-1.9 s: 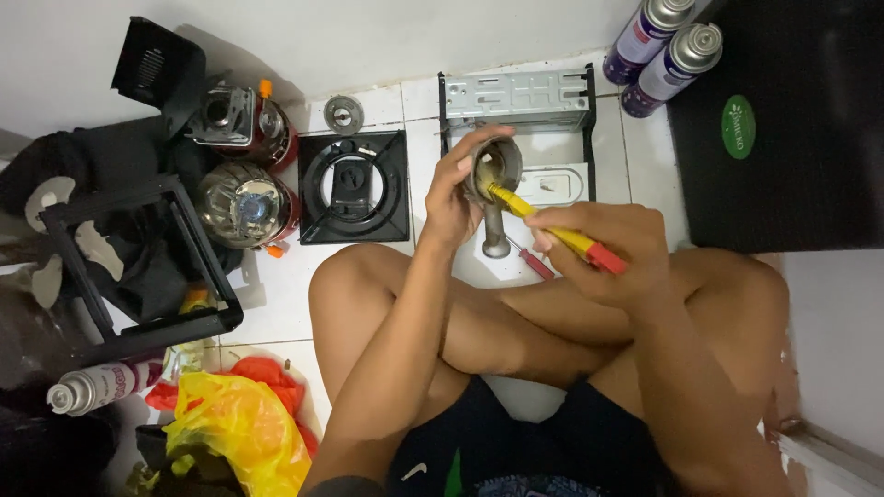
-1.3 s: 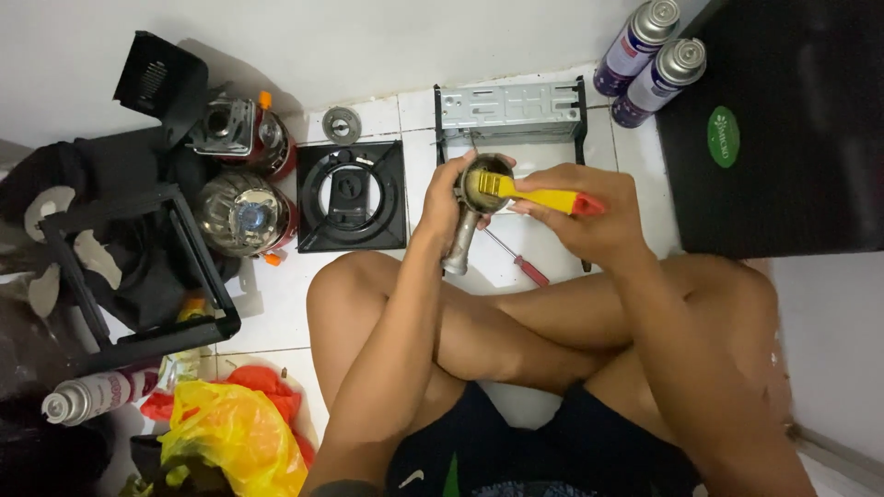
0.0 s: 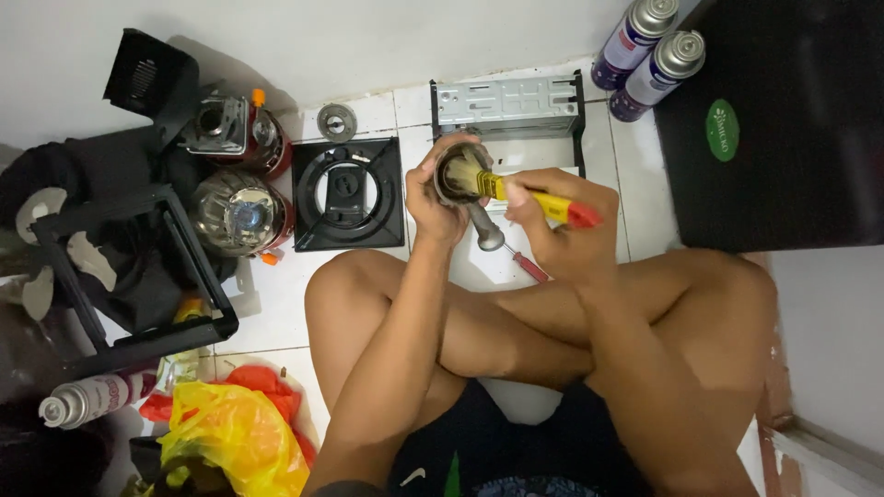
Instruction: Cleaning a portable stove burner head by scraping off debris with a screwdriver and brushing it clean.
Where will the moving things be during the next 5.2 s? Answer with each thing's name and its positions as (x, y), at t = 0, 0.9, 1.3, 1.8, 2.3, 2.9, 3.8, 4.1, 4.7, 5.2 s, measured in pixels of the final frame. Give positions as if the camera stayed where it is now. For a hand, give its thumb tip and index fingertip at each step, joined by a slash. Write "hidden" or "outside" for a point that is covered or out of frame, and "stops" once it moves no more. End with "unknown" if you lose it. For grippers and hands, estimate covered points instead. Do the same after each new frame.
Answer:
metal stove burner head: (463, 179) (474, 180) (461, 173) (462, 177) (474, 175) (500, 190) (471, 184) (460, 175) (473, 183) (479, 183)
yellow paintbrush with red tip: (525, 197) (606, 143) (601, 200) (543, 223) (514, 233) (563, 197) (538, 203) (562, 196) (532, 229) (528, 230)
left hand: (428, 163)/(472, 136) (447, 149)/(487, 135) (429, 144)/(476, 126) (428, 144)/(482, 132) (445, 150)/(484, 135) (472, 149)/(513, 138) (443, 151)/(488, 137) (429, 142)/(470, 127) (451, 156)/(488, 143) (463, 153)/(495, 145)
right hand: (510, 191)/(504, 191) (653, 148)/(635, 152) (618, 193)/(622, 191) (540, 234)/(551, 234) (514, 250)/(514, 256) (542, 200)/(560, 189) (523, 186)/(537, 174) (543, 199)/(552, 186) (489, 211)/(490, 195) (490, 211)/(491, 194)

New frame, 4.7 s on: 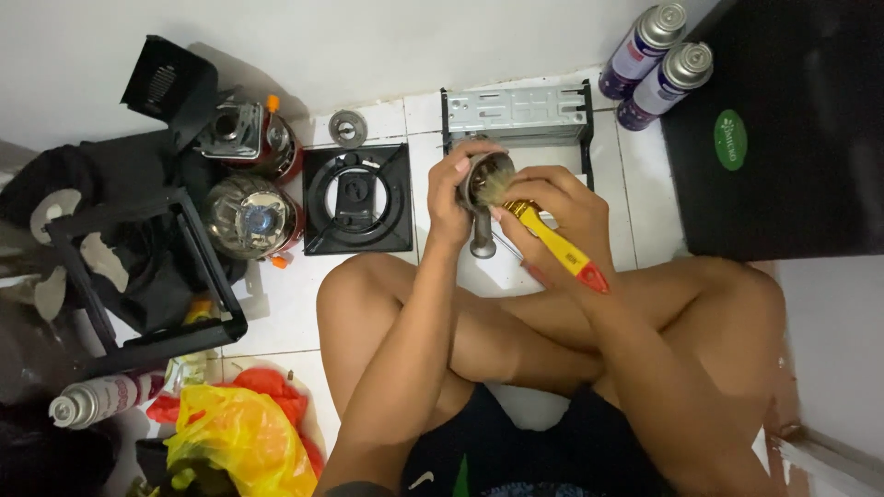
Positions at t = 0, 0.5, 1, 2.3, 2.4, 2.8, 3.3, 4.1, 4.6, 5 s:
yellow paintbrush with red tip: (544, 233) (539, 234) (537, 215) (533, 224) (528, 233) (539, 245) (526, 225) (550, 171) (537, 161) (529, 156)
left hand: (464, 161)/(500, 148) (476, 157)/(507, 150) (488, 159)/(510, 161) (470, 174)/(510, 161) (467, 173)/(507, 160) (471, 175)/(514, 162) (455, 169)/(494, 156) (466, 158)/(499, 148) (468, 156)/(486, 182) (459, 150)/(477, 172)
right hand: (502, 216)/(503, 200) (501, 216)/(503, 199) (505, 211)/(514, 200) (499, 220)/(507, 210) (496, 232)/(501, 214) (530, 258)/(515, 229) (507, 226)/(501, 218) (524, 169)/(523, 167) (509, 177)/(513, 159) (502, 162)/(509, 146)

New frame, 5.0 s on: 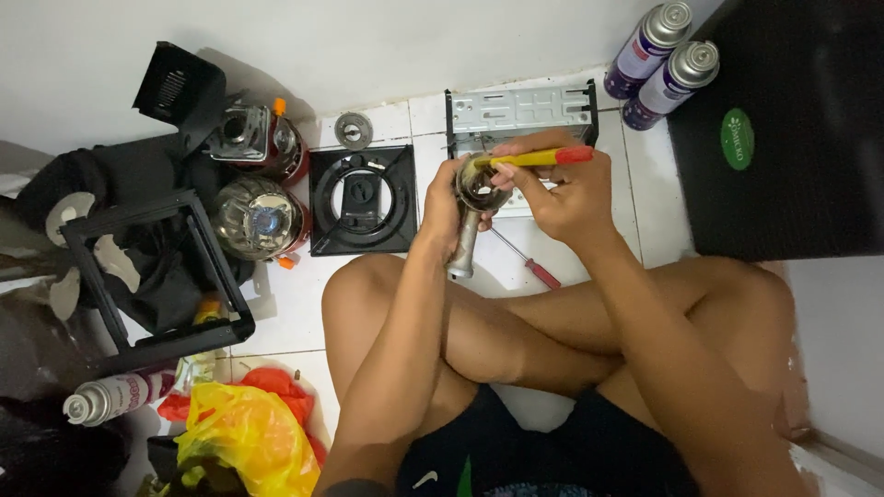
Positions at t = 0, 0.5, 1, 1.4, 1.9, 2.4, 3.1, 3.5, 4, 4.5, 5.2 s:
metal stove burner head: (481, 193) (477, 188) (472, 184) (480, 186) (487, 184) (486, 195) (501, 197) (512, 193) (493, 191) (481, 196) (485, 188)
yellow paintbrush with red tip: (529, 159) (524, 168) (518, 180) (530, 182) (546, 185) (531, 214) (552, 189) (577, 195) (542, 212) (527, 231) (532, 209)
left hand: (461, 154)/(479, 175) (454, 148)/(468, 173) (448, 156)/(476, 141) (454, 157)/(482, 151) (468, 156)/(496, 152) (484, 150)/(491, 176) (499, 159)/(503, 182) (503, 173)/(518, 170) (486, 147)/(508, 150) (461, 159)/(501, 159) (465, 160)/(495, 151)
right hand: (502, 165)/(509, 150) (507, 159)/(513, 156) (499, 173)/(511, 175) (503, 180)/(517, 184) (520, 174)/(537, 185) (517, 227)/(498, 212) (534, 178)/(535, 183) (569, 180)/(568, 198) (522, 211)/(518, 200) (504, 225)/(512, 220) (490, 203)/(509, 201)

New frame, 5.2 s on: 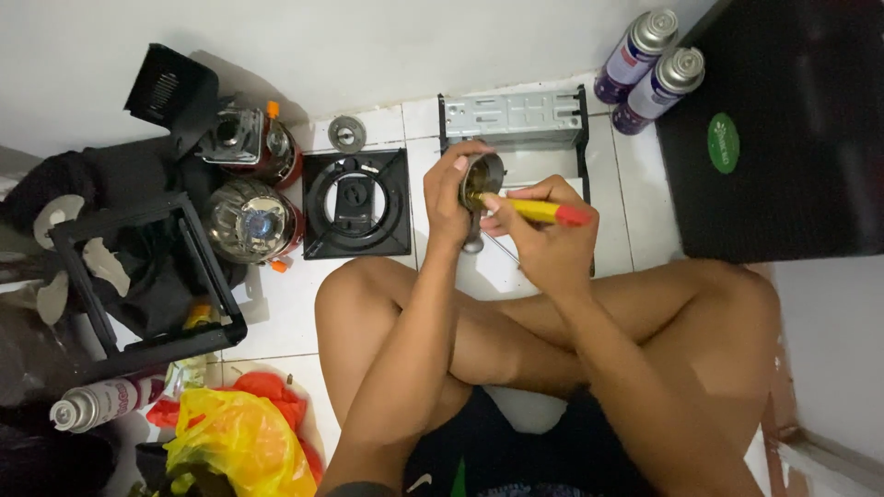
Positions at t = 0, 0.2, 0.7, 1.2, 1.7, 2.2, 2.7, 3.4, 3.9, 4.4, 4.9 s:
metal stove burner head: (481, 188) (476, 193) (487, 207) (478, 182) (498, 178) (490, 177) (472, 184) (466, 189) (473, 191) (490, 198) (497, 202)
yellow paintbrush with red tip: (529, 208) (518, 177) (524, 188) (530, 164) (535, 200) (543, 196) (592, 195) (564, 240) (579, 213) (556, 209) (551, 215)
left hand: (461, 160)/(491, 152) (471, 150)/(479, 172) (491, 168)/(494, 193) (467, 146)/(475, 171) (489, 155)/(504, 164) (478, 149)/(503, 147) (453, 149)/(480, 148) (441, 150)/(487, 149) (464, 149)/(493, 153) (495, 157)/(507, 168) (501, 169)/(508, 184)
right hand: (487, 203)/(506, 201) (494, 201)/(573, 122) (551, 189)/(531, 186) (550, 160)/(540, 161) (541, 210)/(566, 216) (555, 186)/(542, 210) (607, 217)/(585, 216) (571, 264)/(574, 229) (598, 231)/(594, 217) (575, 228)/(578, 219) (591, 226)/(573, 215)

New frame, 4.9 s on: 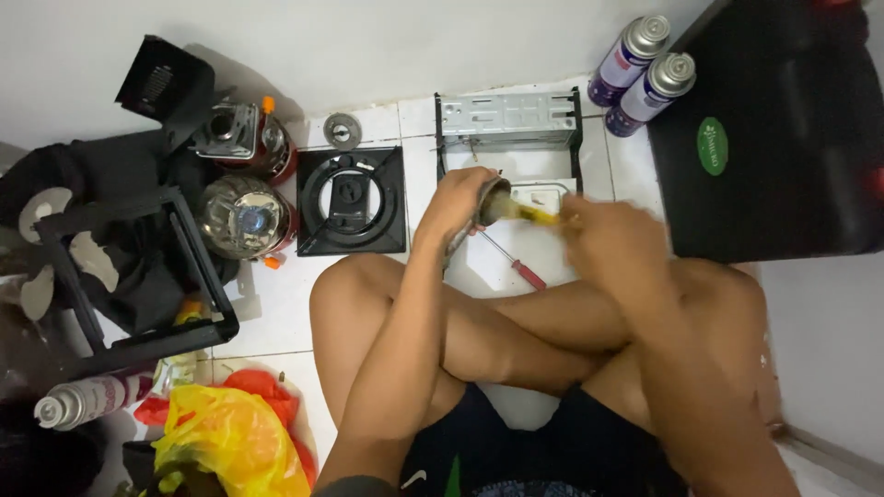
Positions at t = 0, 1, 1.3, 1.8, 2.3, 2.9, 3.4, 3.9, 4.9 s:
metal stove burner head: (490, 204) (462, 174) (462, 175) (466, 180) (462, 177) (463, 180) (461, 183) (478, 185) (473, 182)
yellow paintbrush with red tip: (544, 217) (518, 181) (563, 206) (535, 213) (513, 258) (528, 211) (595, 186) (716, 218) (551, 248)
left hand: (494, 172)/(501, 187) (438, 143)/(460, 142) (442, 139)/(468, 142) (451, 142)/(474, 148) (446, 140)/(470, 142) (448, 147)/(472, 150) (446, 148)/(456, 166) (455, 154)/(483, 162) (463, 141)/(473, 161)
right hand: (583, 228)/(565, 218) (546, 180)/(537, 181) (585, 200)/(580, 201) (564, 219)/(550, 209) (544, 263)/(521, 250) (563, 220)/(549, 207) (603, 209)/(614, 189) (752, 220)/(742, 200) (545, 234)/(552, 229)

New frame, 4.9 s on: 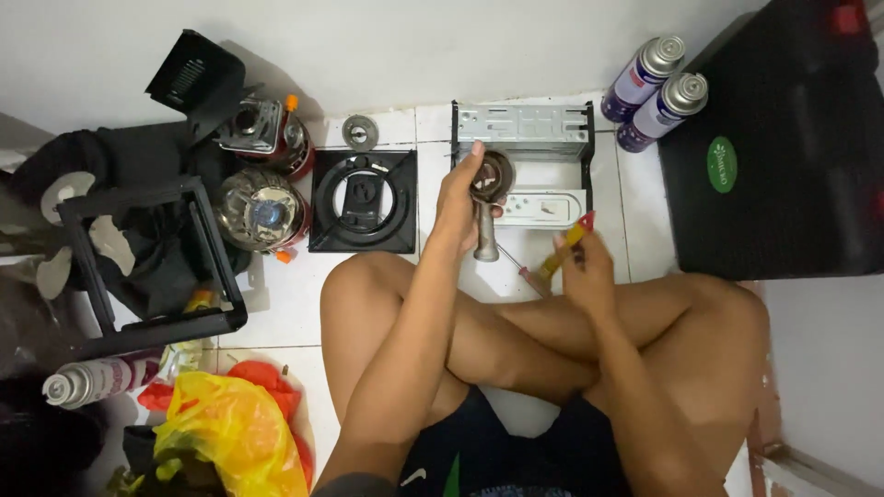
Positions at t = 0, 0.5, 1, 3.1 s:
metal stove burner head: (489, 184) (457, 165) (478, 176) (483, 168)
yellow paintbrush with red tip: (561, 254) (538, 246) (510, 245) (515, 274)
left hand: (482, 143)/(490, 163) (438, 127)/(458, 151) (463, 139)/(485, 166) (464, 137)/(484, 168)
right hand: (556, 240)/(563, 236) (543, 281)/(547, 278) (523, 279)/(542, 291) (532, 293)/(527, 264)

